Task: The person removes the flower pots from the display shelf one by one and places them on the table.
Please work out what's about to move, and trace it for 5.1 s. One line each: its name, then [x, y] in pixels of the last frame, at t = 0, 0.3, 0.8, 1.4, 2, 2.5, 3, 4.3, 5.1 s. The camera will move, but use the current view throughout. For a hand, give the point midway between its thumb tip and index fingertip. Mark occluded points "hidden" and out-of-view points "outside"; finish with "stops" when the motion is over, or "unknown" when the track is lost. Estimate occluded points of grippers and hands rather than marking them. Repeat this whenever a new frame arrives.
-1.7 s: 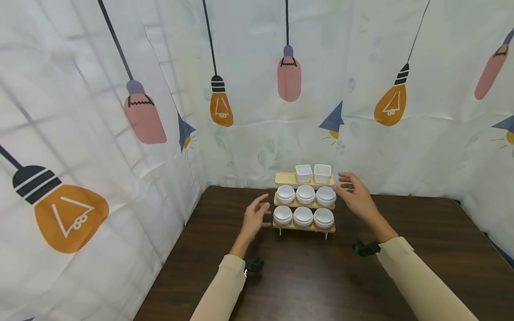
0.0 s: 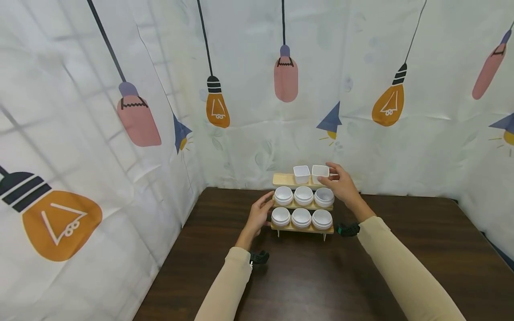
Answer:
white square flower pot: [320, 174] [320, 173] [320, 173] [323, 173] [332, 175] [341, 178] [348, 183] [354, 197] [355, 207]
right hand: [317, 170] [316, 170] [316, 170] [320, 169] [329, 171] [339, 175] [345, 180] [352, 196] [353, 205]

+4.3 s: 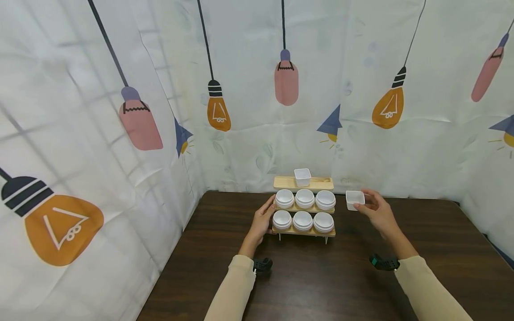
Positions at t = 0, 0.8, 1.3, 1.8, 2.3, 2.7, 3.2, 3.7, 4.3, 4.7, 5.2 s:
white square flower pot: [355, 200] [356, 209] [358, 212] [358, 211] [356, 208] stops
right hand: [353, 198] [354, 207] [355, 210] [355, 210] [355, 208] [355, 207] [355, 206] [355, 206] [355, 205] [355, 205] [359, 207]

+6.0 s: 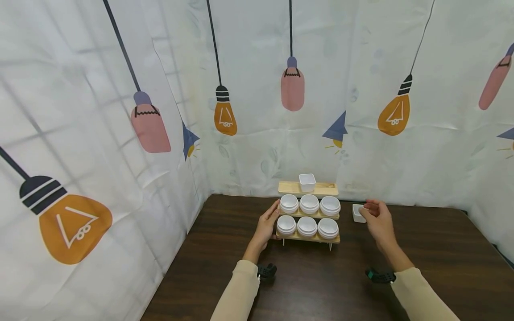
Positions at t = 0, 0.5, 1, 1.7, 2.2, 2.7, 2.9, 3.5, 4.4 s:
right hand: [358, 205] [337, 188] [321, 179] [308, 177] [303, 178] [300, 180] [300, 180] [299, 180] [304, 176]

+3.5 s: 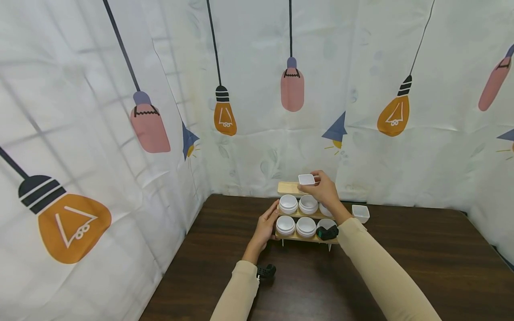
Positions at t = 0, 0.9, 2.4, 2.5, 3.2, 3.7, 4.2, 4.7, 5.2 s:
white square flower pot: [307, 182] [312, 178] [334, 181] [336, 181] [353, 186] [359, 191] [366, 195] [369, 197] [374, 202]
right hand: [298, 180] [303, 176] [326, 179] [328, 179] [345, 185] [352, 189] [359, 193] [362, 195] [368, 200]

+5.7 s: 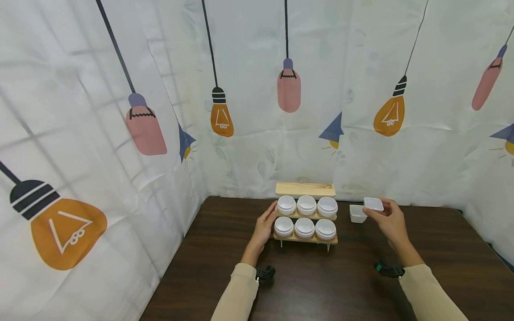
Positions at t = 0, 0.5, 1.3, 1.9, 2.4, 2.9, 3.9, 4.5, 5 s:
right hand: [367, 204] [371, 207] [372, 210] [372, 213] [371, 214] [370, 214] [371, 213] [373, 213] [379, 220]

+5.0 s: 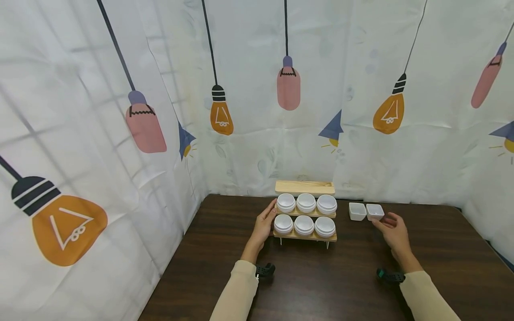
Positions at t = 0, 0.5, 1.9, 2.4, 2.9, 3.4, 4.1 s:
right hand: [378, 218] [365, 216] [321, 202] [319, 203] [319, 205] [321, 204] [324, 206]

